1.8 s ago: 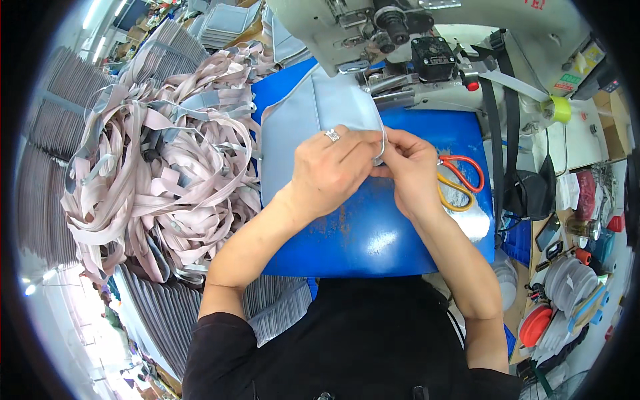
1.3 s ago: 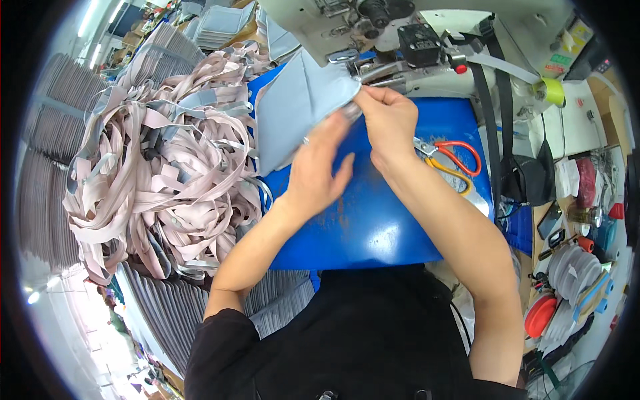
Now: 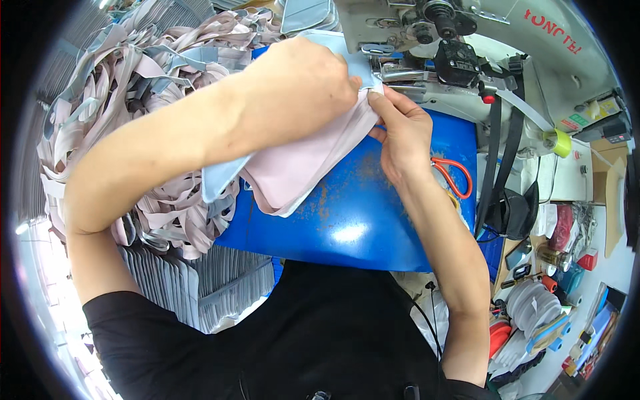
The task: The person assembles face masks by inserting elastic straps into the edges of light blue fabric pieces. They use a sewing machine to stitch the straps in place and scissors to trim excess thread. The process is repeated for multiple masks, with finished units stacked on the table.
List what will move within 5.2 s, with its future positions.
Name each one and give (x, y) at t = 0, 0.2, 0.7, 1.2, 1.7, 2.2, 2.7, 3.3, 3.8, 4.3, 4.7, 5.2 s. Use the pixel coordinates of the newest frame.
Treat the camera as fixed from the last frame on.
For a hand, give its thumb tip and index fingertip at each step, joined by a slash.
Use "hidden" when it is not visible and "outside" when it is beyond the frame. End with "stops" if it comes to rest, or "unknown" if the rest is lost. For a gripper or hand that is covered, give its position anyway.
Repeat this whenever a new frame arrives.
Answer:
light blue fabric pouch with pink zipper: (295, 140) (294, 133) (324, 152) (326, 141) (317, 87) (310, 78) (306, 97) (316, 93) (268, 69) (278, 109) (307, 125) (313, 109)
left hand: (326, 94)/(356, 77) (341, 109)/(362, 84) (383, 125)/(378, 106) (369, 216)/(382, 208) (362, 141)/(381, 128) (290, 101)/(339, 75) (301, 92)/(346, 84) (302, 93)/(343, 83) (327, 99)/(350, 83) (367, 133)/(367, 115) (367, 185)/(381, 149) (368, 162)/(383, 151)
right hand: (372, 94)/(370, 87) (371, 95)/(369, 85) (374, 133)/(374, 112) (385, 195)/(379, 179) (374, 123)/(368, 112) (366, 89)/(370, 88) (370, 112)/(372, 98) (373, 119)/(371, 98) (370, 101)/(369, 91) (375, 99)/(373, 91) (383, 167)/(381, 151) (385, 142)/(377, 132)

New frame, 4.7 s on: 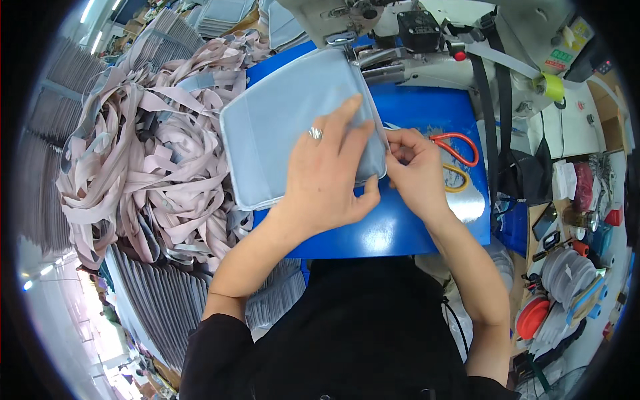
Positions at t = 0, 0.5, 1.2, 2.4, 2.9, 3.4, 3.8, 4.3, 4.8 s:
light blue fabric pouch with pink zipper: (300, 125) (303, 109) (281, 82) (263, 94) (288, 137) (322, 141) (311, 143) (309, 125) (303, 128)
left hand: (365, 168)/(369, 130) (363, 148)/(372, 133) (343, 97)/(359, 74) (323, 82)/(339, 69) (357, 104)/(355, 87) (278, 136)/(255, 114) (246, 140)/(243, 120) (243, 114)/(242, 96) (260, 153)/(251, 127)
right hand: (381, 152)/(377, 138) (376, 127)/(368, 120) (358, 83)/(354, 83) (352, 82)/(356, 82) (357, 83)/(358, 81) (362, 123)/(365, 109) (370, 101)/(357, 94) (468, 59)/(451, 69) (390, 136)/(381, 122)

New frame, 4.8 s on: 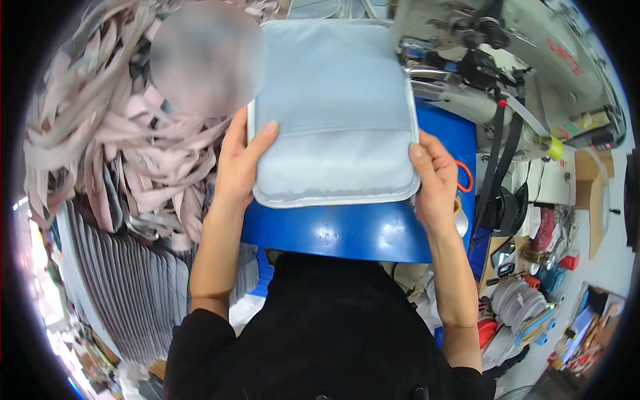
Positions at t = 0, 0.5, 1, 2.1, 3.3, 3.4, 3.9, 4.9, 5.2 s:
light blue fabric pouch with pink zipper: (332, 112) (333, 66) (336, 54) (302, 98) hidden hidden hidden hidden hidden
scissors with red and yellow handles: (460, 183) (460, 183) (460, 183) (403, 153) (410, 169) (395, 153) (398, 159) (411, 157) (411, 157)
left hand: (277, 125)/(269, 94) (271, 64)/(269, 45) (288, 44)/(286, 32) (270, 120)/(258, 99) unknown
right hand: (416, 147)/(406, 130) (408, 101)/(395, 90) unknown

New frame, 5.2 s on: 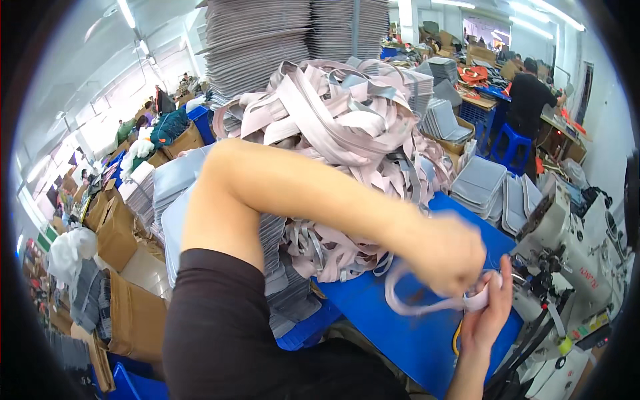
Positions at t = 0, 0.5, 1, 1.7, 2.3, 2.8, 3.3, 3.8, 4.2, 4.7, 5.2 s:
pink zipper tape loop: (440, 298) (455, 301) (460, 301) (467, 299) (463, 295) (466, 292) hidden hidden hidden hidden (465, 329)
light blue fabric panel with gray mesh pocket: hidden hidden (435, 285) (439, 321) (432, 318) (434, 313) (447, 298) (459, 285) (464, 277) (473, 269) (478, 264)
left hand: (465, 262)/(462, 253) outside (427, 352)/(448, 344) (459, 285)/(460, 274) (459, 279)/(458, 268) (467, 281)/(464, 269) (488, 261)/(484, 253) (501, 248)/(501, 247) (509, 241)/(515, 241) (464, 297)/(489, 285) (453, 287)/(487, 294)
right hand: (495, 282)/(504, 261) (461, 319)/(474, 297) (479, 302)/(462, 294) (462, 327)/(463, 330) (457, 331)/(457, 327) (455, 335)/(455, 338) (469, 316)/(470, 306) (484, 297)/(484, 291) (497, 287)/(494, 281) (498, 286)/(495, 281) (483, 310)/(483, 299)

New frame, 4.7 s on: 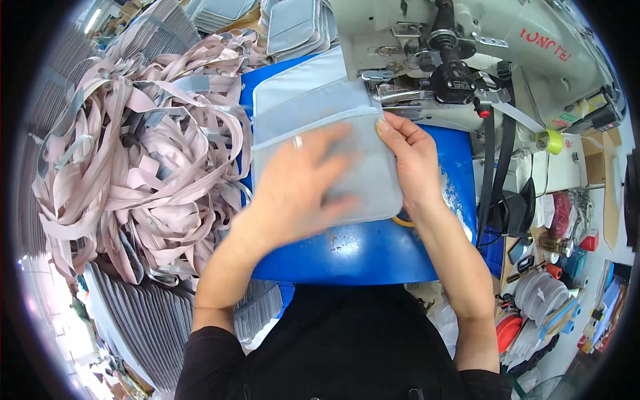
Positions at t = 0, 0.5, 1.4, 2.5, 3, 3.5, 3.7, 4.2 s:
pink zipper tape loop: hidden (377, 216) (362, 170) (370, 202) (362, 156) (373, 173) (377, 205) (390, 158)
light blue fabric panel with gray mesh pocket: (325, 130) (313, 129) (272, 77) (302, 130) (289, 68) (281, 159) (334, 190) (330, 168)
left hand: (338, 180)/(357, 140) (306, 186)/(363, 158) (327, 120)/(355, 101) (305, 183)/(360, 155) (306, 109)/(352, 96) (352, 151)/(362, 118) (381, 153)/(379, 115) (320, 245)/(369, 219)
right hand: (380, 123)/(373, 117) (383, 171)/(374, 154) (371, 120)/(364, 114) (380, 146)/(368, 128) (372, 122)/(364, 115) (372, 121)/(366, 112) (370, 127)/(364, 113) (384, 168)/(372, 150)

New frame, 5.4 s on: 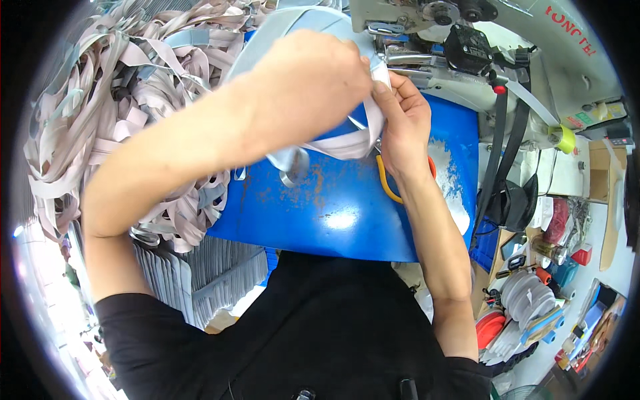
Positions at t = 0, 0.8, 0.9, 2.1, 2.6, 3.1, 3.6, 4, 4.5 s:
pink zipper tape loop: (358, 142) (340, 158) (342, 147) (389, 124) (381, 96) (343, 92) (349, 97) (362, 94) hidden
light blue fabric panel with gray mesh pocket: (290, 55) (335, 92) (336, 89) (316, 104) (312, 64) (317, 49) (284, 104) (300, 115) (312, 133)
left hand: (338, 82)/(365, 63) (303, 145)/(343, 103) (302, 137)/(340, 97) (348, 168)/(383, 148) (350, 117)/(382, 99) (311, 85)/(350, 54) (327, 75)/(363, 67) (341, 82)/(361, 60) (363, 92)/(365, 74)
right hand: (378, 83)/(373, 75) (363, 164)/(362, 153) (354, 154)/(371, 147) (378, 154)/(376, 138) (373, 103)/(368, 92) (367, 70)/(370, 69) (373, 86)/(374, 82) (376, 76)/(376, 78) (378, 75)/(373, 78)

